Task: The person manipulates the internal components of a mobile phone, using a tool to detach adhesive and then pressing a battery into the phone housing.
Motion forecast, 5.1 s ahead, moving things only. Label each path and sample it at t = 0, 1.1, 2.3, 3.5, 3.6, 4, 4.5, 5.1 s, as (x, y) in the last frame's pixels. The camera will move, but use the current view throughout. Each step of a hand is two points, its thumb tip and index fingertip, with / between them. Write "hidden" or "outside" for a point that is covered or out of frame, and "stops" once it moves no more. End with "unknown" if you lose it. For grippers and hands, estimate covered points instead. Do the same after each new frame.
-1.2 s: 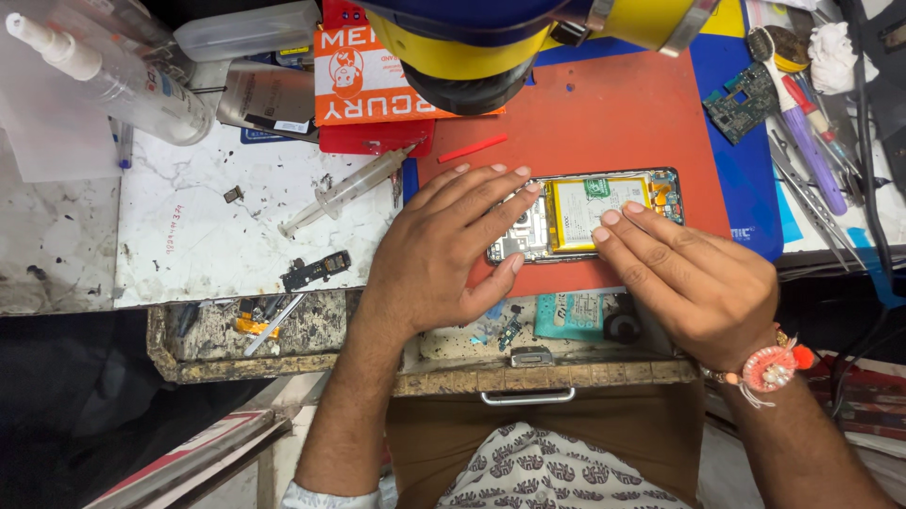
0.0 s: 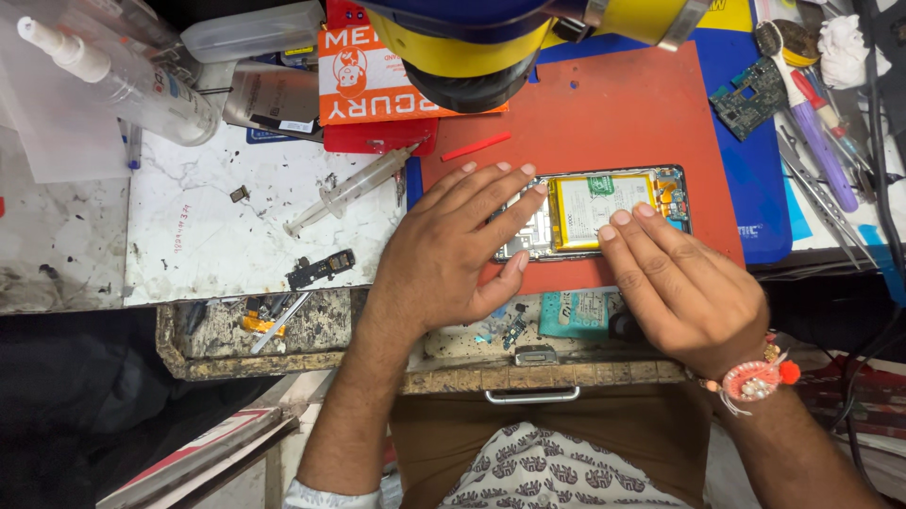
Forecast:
right hand: (630, 252)/(613, 221) (646, 260)/(613, 238) (554, 294)/(607, 231) (629, 245)/(653, 167) (628, 246)/(661, 167) (672, 234)/(671, 175) (645, 234)/(642, 163) (557, 275)/(557, 184)

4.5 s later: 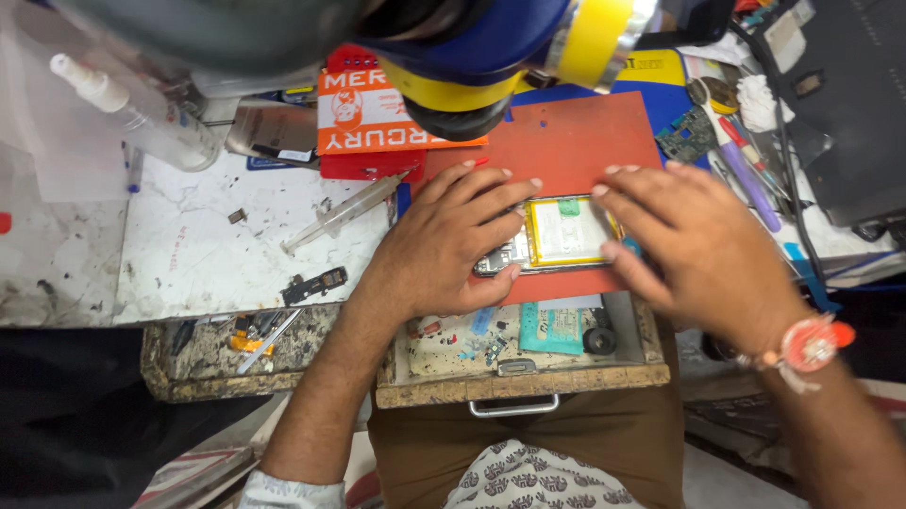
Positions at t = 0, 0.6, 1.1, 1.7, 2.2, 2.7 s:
left hand: (506, 274)/(520, 223) (500, 266)/(507, 212) (492, 257)/(494, 206) (438, 227)/(437, 189) (481, 278)/(457, 201) (494, 287)/(468, 203)
right hand: (605, 248)/(597, 188) (532, 287)/(528, 207) (516, 293)/(520, 218) (516, 292)/(515, 211) (523, 297)/(523, 215) (521, 307)/(519, 245)

